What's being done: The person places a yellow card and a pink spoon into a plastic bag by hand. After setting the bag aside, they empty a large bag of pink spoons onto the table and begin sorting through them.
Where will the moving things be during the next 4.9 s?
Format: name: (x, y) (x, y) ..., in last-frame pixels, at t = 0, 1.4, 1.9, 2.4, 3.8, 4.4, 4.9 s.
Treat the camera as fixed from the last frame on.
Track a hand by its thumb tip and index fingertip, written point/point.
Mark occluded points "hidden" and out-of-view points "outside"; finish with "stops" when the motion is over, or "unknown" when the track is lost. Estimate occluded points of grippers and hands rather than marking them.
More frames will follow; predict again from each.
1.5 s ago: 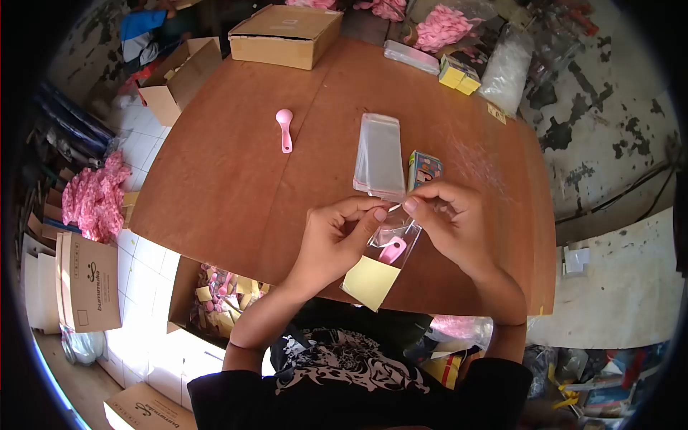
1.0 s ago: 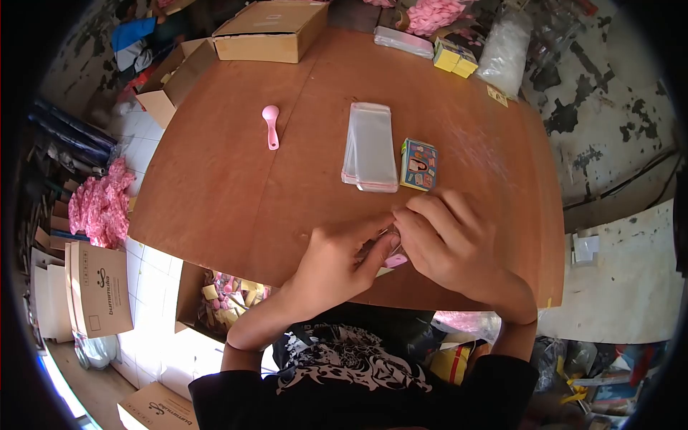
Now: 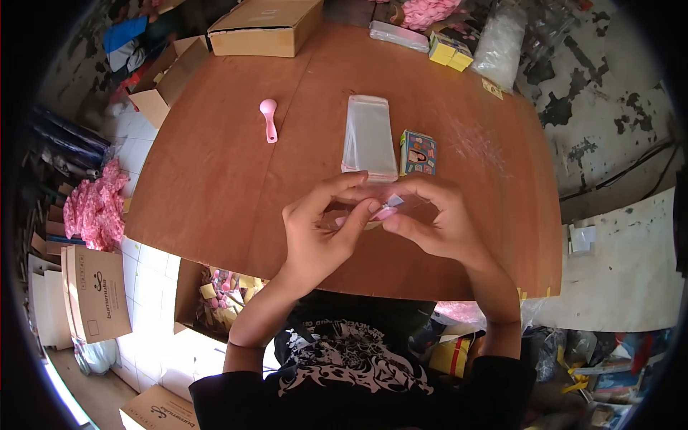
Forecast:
clear packet with yellow card and pink spoon: (378, 211) (346, 239) (347, 238) (286, 306) hidden hidden hidden
small clear plastic bag: hidden hidden hidden hidden (362, 246) (334, 203) (317, 218)
yellow card with printed face: (419, 154) (419, 154) (419, 154) (419, 154) (420, 153) (418, 154) (404, 125)
left hand: (370, 202)/(362, 171) (321, 212)/(335, 206) (330, 217)/(335, 207) (291, 311)/(291, 286) (358, 245)/(363, 230) (327, 206)/(329, 190) (307, 215)/(312, 198)
right hand: (388, 219)/(387, 194) (374, 215)/(363, 213) (364, 225)/(362, 212) (332, 274)/(325, 258) (428, 175)/(427, 164) (433, 166)/(430, 156) (426, 138)/(431, 132)

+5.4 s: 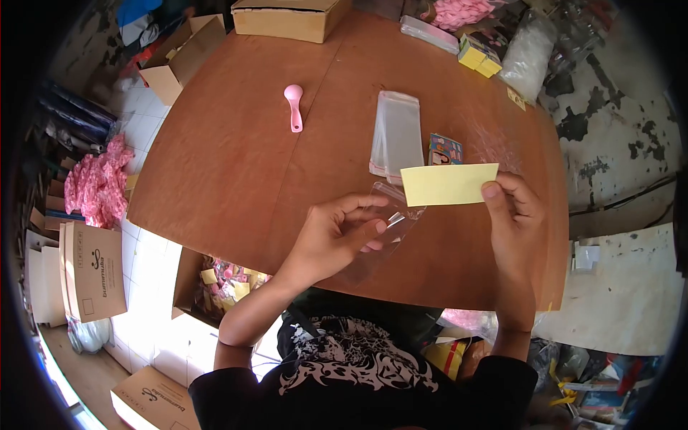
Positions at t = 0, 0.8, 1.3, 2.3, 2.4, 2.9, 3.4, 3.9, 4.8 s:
small clear plastic bag: (387, 226) (364, 274) (404, 258) (335, 237) (303, 233) (264, 241) (355, 236) (419, 251) (402, 261)
yellow card with printed face: (448, 184) (415, 224) (405, 230) (326, 273) (294, 273) (264, 280) (343, 274) (405, 282) (380, 291)
pink plastic spoon: (295, 106) (295, 106) (295, 106) (295, 106) (295, 106) (299, 94) (412, 189) (423, 241) (395, 258)
left hand: (381, 224)/(383, 200) (400, 233)/(406, 215) (404, 230)/(407, 219) (345, 252)/(340, 211) (316, 248)/(308, 215) (275, 251)/(262, 221) (365, 251)/(362, 212) (431, 274)/(423, 228) (401, 221)/(410, 212)
right hand: (485, 181)/(484, 178) (440, 206)/(439, 195) (441, 213)/(437, 204) (358, 237)/(341, 228) (325, 188)/(311, 180) (297, 112)/(296, 103) (463, 167)/(457, 161) (448, 213)/(451, 198) (438, 216)/(442, 212)

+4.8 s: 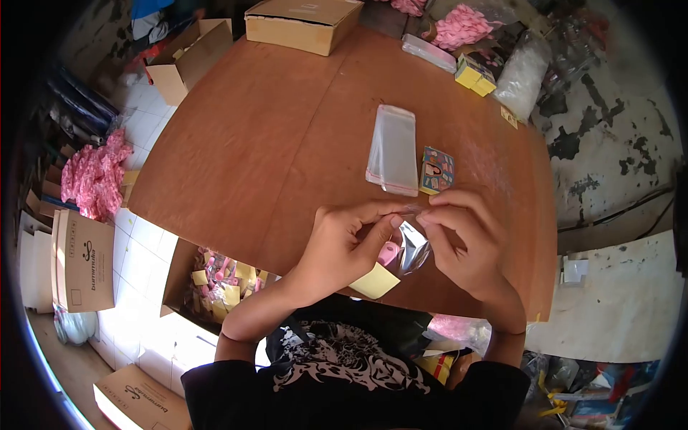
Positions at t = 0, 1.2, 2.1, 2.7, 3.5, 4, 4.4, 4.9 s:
small clear plastic bag: (396, 253) (407, 228) (372, 234) (374, 255) (161, 282) hidden hidden hidden
yellow card with printed face: (374, 281) (409, 242) (368, 256) (370, 269) (163, 284) hidden hidden hidden
pink plastic spoon: (388, 254) hidden (363, 227) (363, 233) (150, 273) hidden hidden hidden
left hand: (395, 216)/(403, 209) (412, 218)/(408, 180) (359, 212)/(368, 209) (349, 223)/(364, 224) (171, 287)/(143, 277) (261, 319)/(250, 306) (264, 300)/(257, 293) (268, 295)/(263, 287)
right hand: (429, 212)/(433, 208) (429, 227)/(432, 204) (394, 218)/(390, 211) (404, 228)/(394, 226) (449, 288)/(458, 276) (445, 293)/(445, 290) (444, 291)/(444, 288) (448, 286)/(449, 283)

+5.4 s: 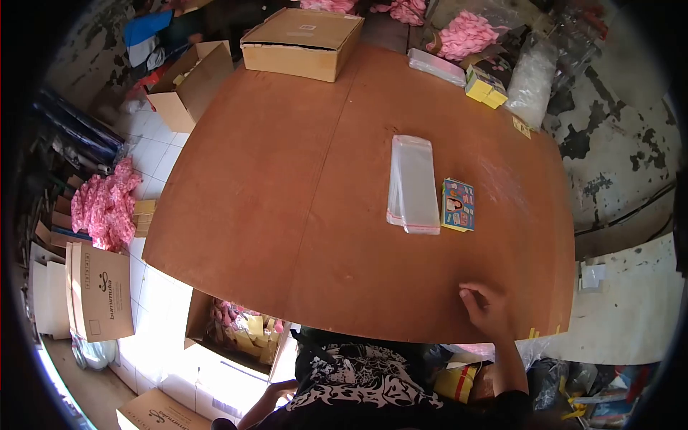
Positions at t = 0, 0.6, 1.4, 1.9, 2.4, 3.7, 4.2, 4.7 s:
large bag of pink spoons: (326, 4) (326, 4) (325, 1) outside (399, 3) (406, 188) (365, 101) (428, 179)
left hand: (301, 381)/(302, 384) (297, 371)/(298, 375) (288, 341)/(289, 348) (291, 341)/(292, 347) (301, 373)/(302, 374) (269, 237)/(303, 207) outside (621, 151)/(625, 110)
right hand: (467, 288)/(468, 282) (423, 86)/(423, 86) outside outside outside (498, 71)/(483, 60) (428, 142)/(419, 130) (448, 257)/(441, 229)

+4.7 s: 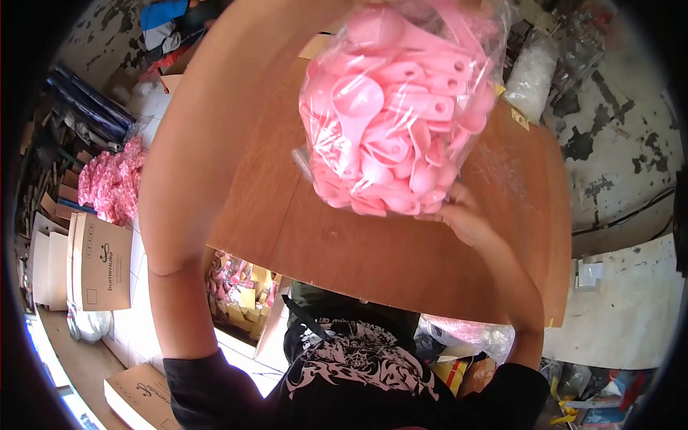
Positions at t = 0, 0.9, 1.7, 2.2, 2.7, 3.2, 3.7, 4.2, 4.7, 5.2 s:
large bag of pink spoons: (396, 118) (488, 212) (556, 290) (549, 294) (551, 311) (545, 322) (548, 320) (547, 316) (546, 327) (545, 319)
stack of clear plastic bags: (392, 156) (392, 156) (397, 156) (401, 159) (407, 157) (408, 154) (409, 156) (412, 162) (407, 171) (407, 163)
left hand: (504, 18)/outside (319, 127)/(312, 105) (374, 151)/(368, 139) (406, 135)/(388, 112) (385, 208)/(397, 170) (404, 193)/(401, 181) (406, 199)/(404, 181) (430, 146)/(417, 119) (431, 139)/(411, 107) (412, 130)/(403, 118)
right hand: (428, 214)/(423, 188) (627, 190)/(612, 163) (659, 302)/(647, 276) (662, 310)/(644, 275) (649, 317)/(635, 291) (644, 336)/(636, 311) (642, 337)/(635, 314) (639, 336)/(635, 314) (636, 349)/(636, 325) (640, 334)/(640, 309)

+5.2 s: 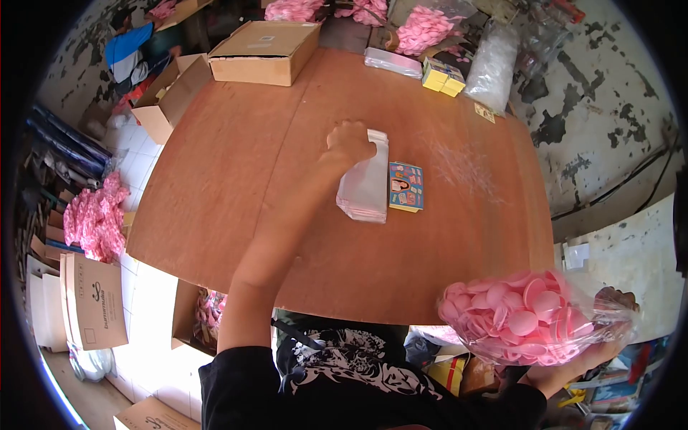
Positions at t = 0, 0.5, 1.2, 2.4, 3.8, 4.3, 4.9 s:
large bag of pink spoons: (521, 318) (504, 175) (346, 49) (334, 95) stops
left hand: (366, 144)/(356, 133) (328, 158)/(319, 138) (313, 176)/(306, 146) (335, 69)/(339, 66) (340, 55)/(343, 52) (340, 53)/(343, 51) (343, 59)/(340, 60)
right hand: (630, 322)/(626, 296) (615, 63)/(593, 48) (352, 22)/(351, 15) (348, 68)/(350, 65) (359, 58)/(363, 58) (350, 58)/(350, 56) (349, 61)/(352, 64)

